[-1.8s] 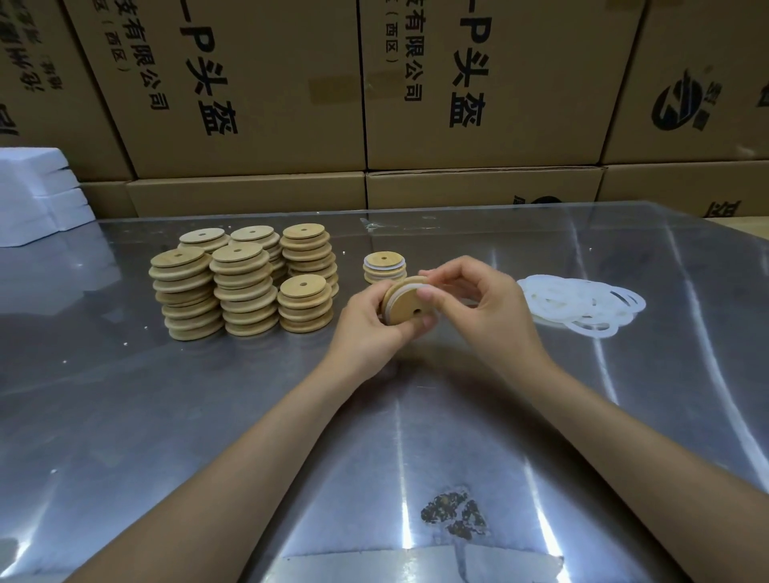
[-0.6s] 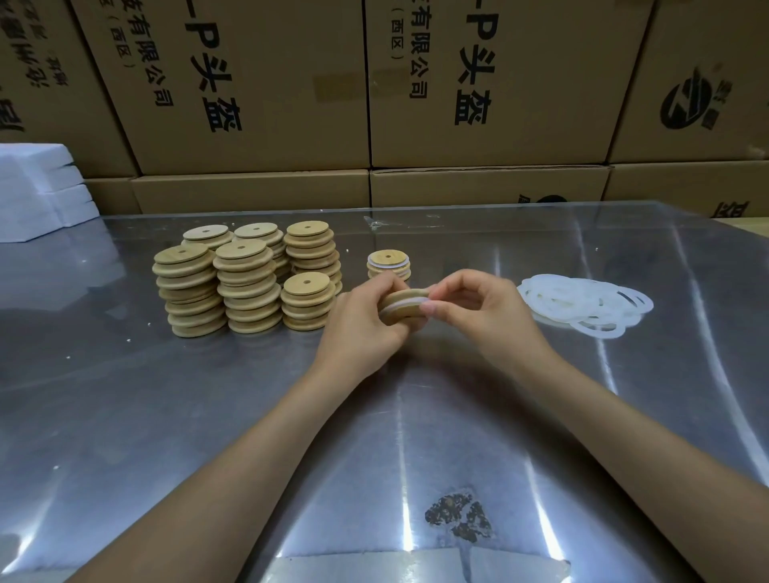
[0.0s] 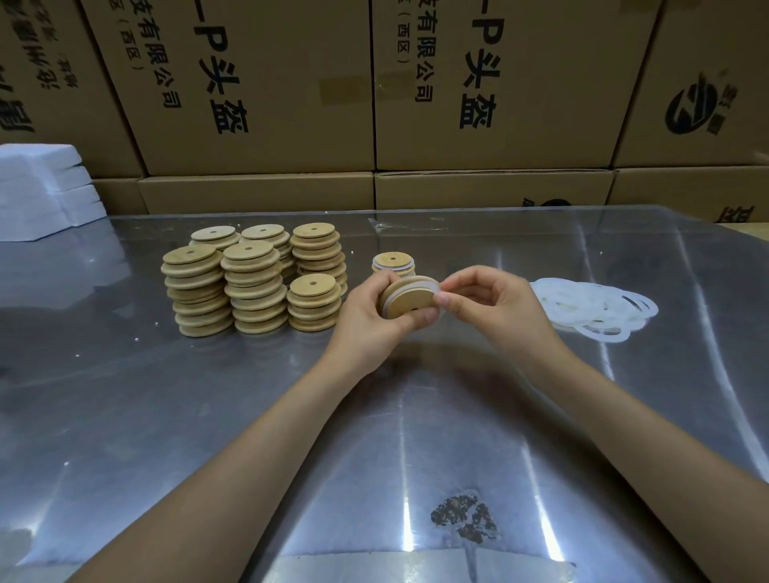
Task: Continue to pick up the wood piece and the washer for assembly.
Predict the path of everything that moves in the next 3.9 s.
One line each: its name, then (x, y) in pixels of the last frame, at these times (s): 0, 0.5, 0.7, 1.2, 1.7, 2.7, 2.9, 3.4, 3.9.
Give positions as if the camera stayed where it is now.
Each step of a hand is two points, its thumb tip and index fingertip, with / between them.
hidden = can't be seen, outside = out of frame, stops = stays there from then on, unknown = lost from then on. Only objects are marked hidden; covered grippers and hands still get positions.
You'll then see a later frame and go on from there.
white silicone washer: (410, 290) (415, 287) (410, 284) (409, 279) (414, 294) (409, 289) (412, 288) (413, 310) (411, 294)
left hand: (439, 312)/(417, 301) (443, 313)/(427, 291) (437, 306)/(423, 288) (430, 299)/(418, 285) (435, 322)/(410, 305) (435, 314)/(409, 301) (434, 315)/(415, 295) (442, 331)/(417, 277) (406, 267)/(416, 275)
right hand: (432, 297)/(439, 292) (440, 287)/(444, 295) (436, 294)/(439, 291) (428, 307)/(440, 313) (437, 295)/(441, 298) (433, 297)/(436, 288) (437, 296)/(443, 298) (449, 296)/(449, 289) (401, 305)/(412, 276)

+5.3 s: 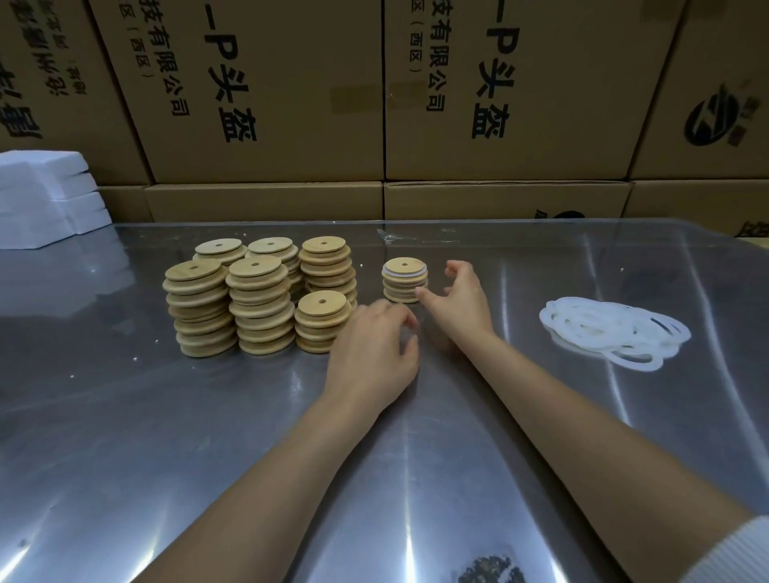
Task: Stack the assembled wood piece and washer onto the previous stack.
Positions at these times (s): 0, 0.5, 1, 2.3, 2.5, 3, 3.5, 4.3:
round wooden lid: (322, 305) (344, 304) (366, 302) (463, 357) (461, 357) (455, 338) (450, 337) (449, 335)
white silicone washer: hidden hidden hidden (461, 357) (460, 358) (452, 340) stops
left hand: (414, 331)/(415, 317) (350, 327)/(341, 298) (368, 303)/(366, 294) (466, 356)/(447, 344) (468, 362)/(454, 336) (444, 331)/(443, 306) (436, 318)/(434, 313) (429, 319)/(427, 316)
right hand: (416, 286)/(448, 261) (539, 331)/(538, 312) (589, 334)/(573, 342) (470, 328)/(469, 323) (459, 334)/(462, 322) (456, 320)/(465, 311) (459, 315)/(467, 320) (464, 315)/(464, 323)

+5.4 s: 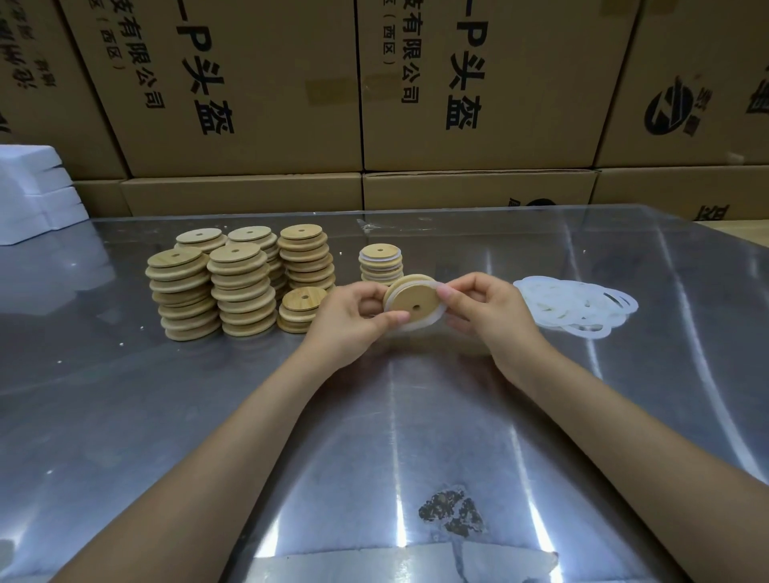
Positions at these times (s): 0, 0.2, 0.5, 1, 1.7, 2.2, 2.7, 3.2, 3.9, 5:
round wooden lid: (415, 301) (416, 298) (410, 288) (403, 307) (397, 301) (404, 314) (400, 302) (396, 300) (395, 294) (400, 305)
white silicone washer: (417, 305) (417, 300) (412, 291) (400, 299) (396, 290) (401, 303) (400, 292) (396, 288) (395, 283) (397, 292)
left hand: (408, 316)/(408, 301) (409, 313)/(410, 297) (408, 313)/(399, 300) (417, 324)/(417, 296) (420, 318)/(415, 290) (429, 329)/(404, 316) (425, 316)/(402, 304) (420, 309)/(405, 294) (413, 307)/(405, 281) (420, 324)/(415, 301)
right hand: (436, 286)/(440, 293) (441, 280)/(438, 284) (433, 279)/(439, 283) (415, 297)/(422, 296) (417, 294)/(423, 293) (417, 299)/(422, 298) (424, 290)/(426, 295) (419, 294)/(421, 293) (416, 303)/(424, 304) (418, 300)/(423, 294)

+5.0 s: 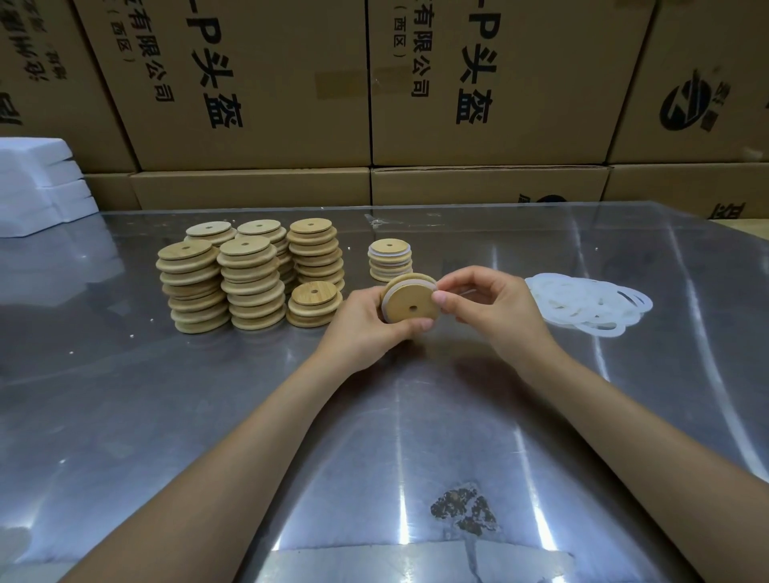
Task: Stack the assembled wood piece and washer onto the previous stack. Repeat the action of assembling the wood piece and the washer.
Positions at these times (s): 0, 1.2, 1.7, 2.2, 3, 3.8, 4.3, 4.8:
round wooden lid: (411, 301) (398, 269) (405, 247) (388, 235) stops
white silicone washer: (408, 287) (398, 267) (405, 251) (388, 240) stops
round wooden lid: (315, 296) (315, 296) (315, 296) (315, 296) (315, 296) (346, 298) (403, 310) (440, 329)
white silicone washer: hidden hidden hidden hidden hidden hidden (528, 293) (479, 296)
left hand: (431, 320)/(426, 296) (433, 290)/(395, 247) (434, 300)/(395, 246) (431, 304)/(408, 261) (435, 305)/(403, 256) (339, 308)/(337, 301) (395, 314)/(414, 287) (458, 343)/(453, 319)
right hand: (430, 295)/(435, 289) (409, 265)/(404, 275) (391, 257)/(410, 242) (374, 246)/(402, 224) (376, 251)/(417, 221) (518, 305)/(519, 288) (554, 308)/(545, 296) (489, 268)/(483, 244)

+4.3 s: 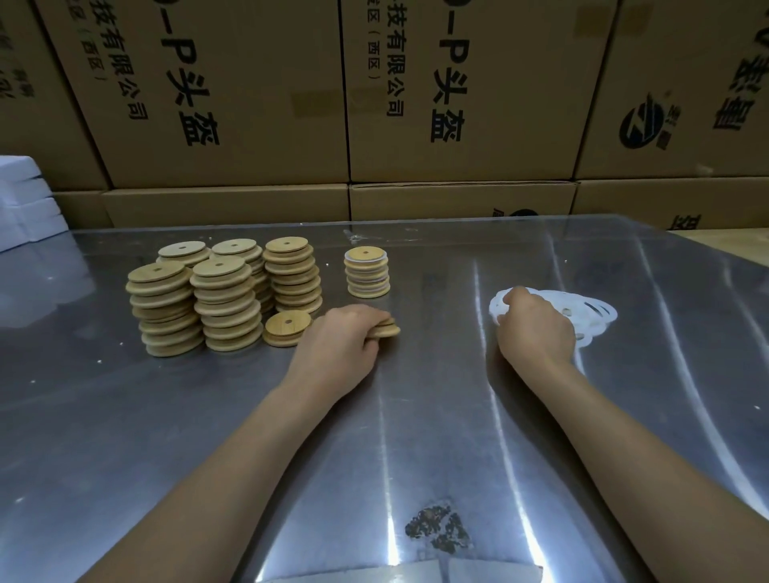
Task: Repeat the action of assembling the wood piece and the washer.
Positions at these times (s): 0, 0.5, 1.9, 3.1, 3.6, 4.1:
round wooden lid: (380, 327) (415, 346) (410, 334) (406, 327) stops
white silicone washer: (501, 307) (453, 312) (410, 323) stops
left hand: (371, 331)/(390, 304) (433, 359)/(428, 335) (418, 320)/(397, 314) (391, 312)/(391, 314) (387, 314)/(387, 314) (391, 325)/(385, 300)
right hand: (526, 321)/(517, 309) (461, 285)/(455, 261) (407, 314)/(415, 305) (421, 305)/(421, 310) (419, 306)/(417, 311) (416, 318)/(425, 318)

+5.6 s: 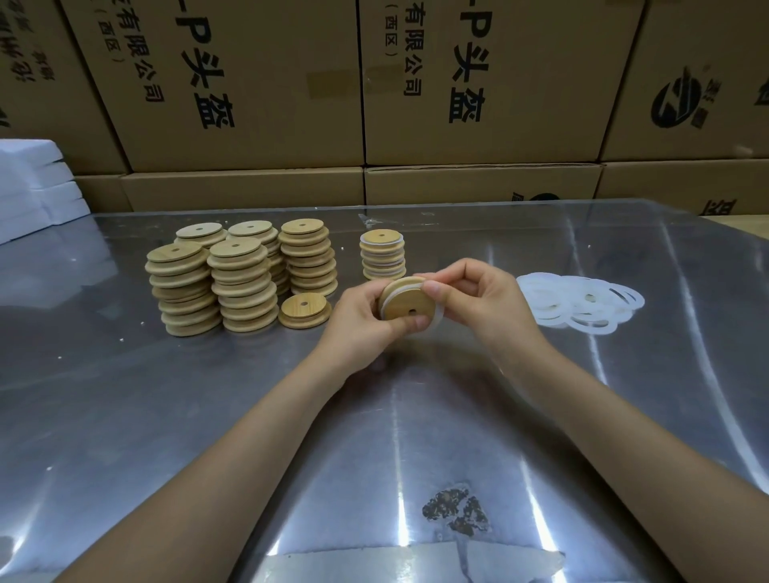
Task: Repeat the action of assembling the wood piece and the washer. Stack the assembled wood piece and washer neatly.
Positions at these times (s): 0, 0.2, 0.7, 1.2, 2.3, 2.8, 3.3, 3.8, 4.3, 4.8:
round wooden lid: (407, 305) (404, 298) (406, 299) (401, 292) (395, 300) (399, 296) (401, 295) (414, 255) (385, 226) (381, 229)
white silicone washer: (410, 297) (404, 287) (407, 291) (402, 281) (394, 296) (402, 299) (401, 302) (413, 260) (386, 231) (383, 235)
left hand: (428, 322)/(428, 290) (429, 317)/(428, 287) (430, 317)/(425, 288) (418, 300)/(412, 276) (420, 320)/(407, 301) (395, 276)/(410, 272) (385, 264)/(420, 276) (389, 271)/(395, 269) (406, 295)/(407, 277) (411, 299)/(410, 278)
right hand: (423, 285)/(430, 287) (418, 289)/(429, 288) (422, 283)/(429, 286) (428, 283)/(430, 287) (414, 298)/(419, 293) (436, 272)/(433, 278) (413, 297)/(419, 284) (402, 260)/(428, 242) (374, 226)/(398, 215) (373, 233)/(395, 218)

